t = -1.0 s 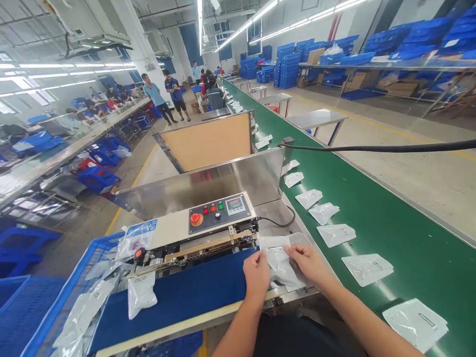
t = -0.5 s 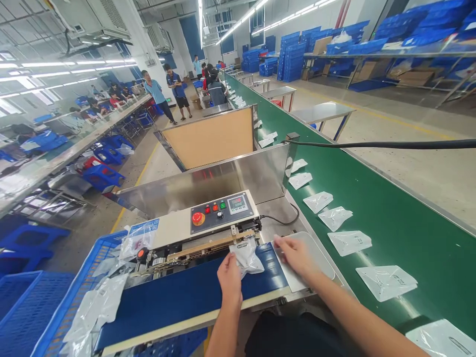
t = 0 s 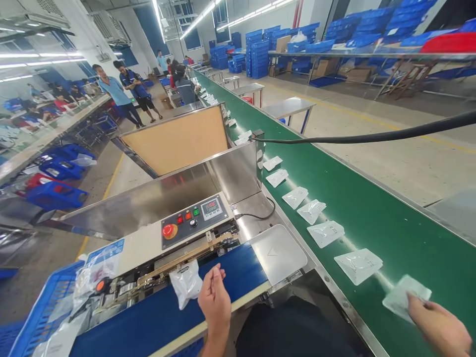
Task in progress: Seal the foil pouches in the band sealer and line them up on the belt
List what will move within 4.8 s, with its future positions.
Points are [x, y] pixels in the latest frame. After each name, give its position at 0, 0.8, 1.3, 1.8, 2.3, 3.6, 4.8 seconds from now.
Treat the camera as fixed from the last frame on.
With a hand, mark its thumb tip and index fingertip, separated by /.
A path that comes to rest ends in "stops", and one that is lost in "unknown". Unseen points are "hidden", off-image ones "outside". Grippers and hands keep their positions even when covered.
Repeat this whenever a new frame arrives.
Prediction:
white foil pouch: [407, 297] [263, 262] [223, 266] [185, 286] [185, 286] hidden hidden
white foil pouch: [358, 265] [358, 265] [358, 265] [405, 302] [283, 259] [183, 285] hidden
white foil pouch: [326, 233] [326, 233] [326, 233] [326, 233] [326, 233] [385, 300] [270, 262]
white foil pouch: [312, 210] [312, 210] [312, 210] [312, 210] [312, 210] [371, 271] [231, 266]
left hand: [215, 269]/[218, 266] [251, 247]/[255, 262] [213, 263]/[214, 264] [235, 271]/[238, 265] [267, 251]/[274, 265] [225, 259]/[224, 256] [233, 246]/[241, 251]
right hand: [410, 286]/[406, 290] [267, 243]/[277, 256] [250, 240]/[256, 251] [402, 282]/[404, 296] [283, 249]/[280, 255] [376, 255]/[379, 266] [243, 239]/[257, 240]

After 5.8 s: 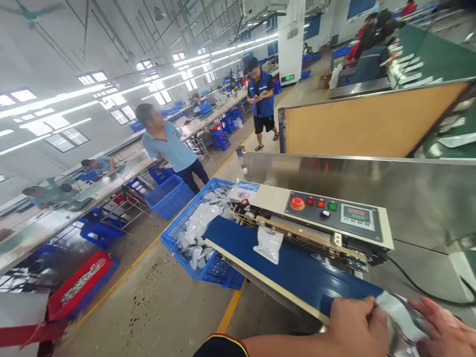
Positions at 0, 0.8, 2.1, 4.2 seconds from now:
white foil pouch: [399, 319] [417, 304] [292, 246] hidden
left hand: [388, 316]/[388, 322] [371, 268]/[366, 288] [424, 313]/[407, 304] [387, 300]/[390, 306]
right hand: [437, 312]/[415, 293] [424, 303]/[417, 315] unknown

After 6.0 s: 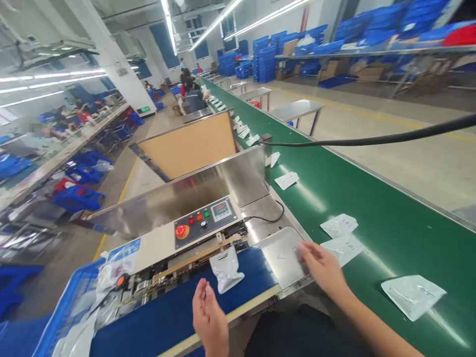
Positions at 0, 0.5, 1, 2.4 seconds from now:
white foil pouch: hidden hidden outside [277, 266]
white foil pouch: [413, 295] [413, 295] hidden [238, 267]
left hand: [211, 282]/[206, 278] [281, 259]/[275, 252] [313, 276]/[306, 270] [237, 250]/[242, 256]

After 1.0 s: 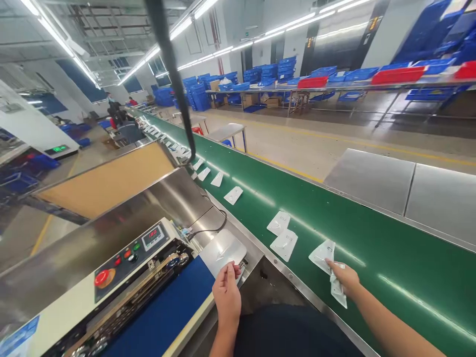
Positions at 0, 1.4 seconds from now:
white foil pouch: [338, 287] [212, 274]
white foil pouch: [323, 255] [167, 287]
left hand: [230, 264]/[234, 263] [175, 276]/[185, 279]
right hand: [323, 250]/[333, 264] [190, 266]/[201, 270]

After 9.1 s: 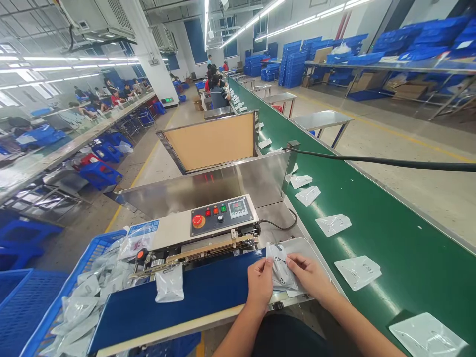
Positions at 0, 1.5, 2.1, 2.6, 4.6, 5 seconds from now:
white foil pouch: [281, 268] hidden [140, 311] hidden hidden hidden
white foil pouch: hidden outside [375, 336] [298, 278] [327, 316] [327, 316]
white foil pouch: [431, 337] outside [329, 303] [266, 262] hidden hidden
white foil pouch: [358, 271] [358, 271] [358, 271] hidden outside outside
white foil pouch: [333, 224] [333, 224] [333, 224] [333, 224] [333, 224] [324, 236]
left hand: [272, 255]/[275, 270] [279, 260]/[273, 256] [309, 287]/[311, 298] [260, 244]/[261, 256] [232, 274]/[228, 268] [275, 265]/[269, 259]
right hand: [285, 257]/[286, 263] outside [330, 295]/[334, 309] [264, 246]/[277, 250] outside unknown

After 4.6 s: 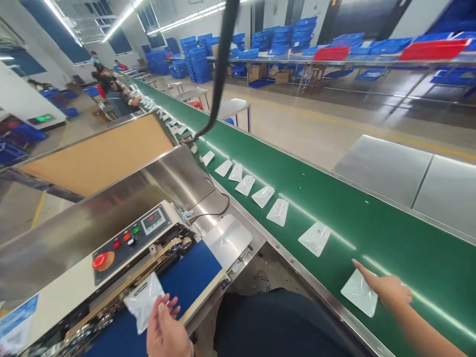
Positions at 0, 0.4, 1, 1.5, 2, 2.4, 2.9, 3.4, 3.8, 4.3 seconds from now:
white foil pouch: [360, 292] [339, 290] [255, 284] [195, 267] [104, 331] [133, 298] [95, 307] [106, 327] stops
white foil pouch: [315, 238] [292, 242] [233, 250] [198, 258] [150, 303] [150, 303] [150, 303] hidden hidden hidden
white foil pouch: [278, 211] [278, 211] [278, 211] [278, 211] [278, 211] [278, 211] [305, 236] [335, 266] [316, 249] [257, 273]
white foil pouch: [263, 196] [263, 196] [263, 196] [263, 196] [263, 196] [263, 196] [263, 196] [263, 196] [306, 233] [214, 260]
left hand: [163, 301]/[161, 296] [195, 264]/[196, 259] [225, 252]/[234, 253] [188, 256]/[194, 258] [192, 276]/[204, 260] [197, 258]/[207, 263] [175, 266]/[185, 266] [149, 321]/[150, 316] [169, 292]/[171, 287] [218, 255]/[227, 253]

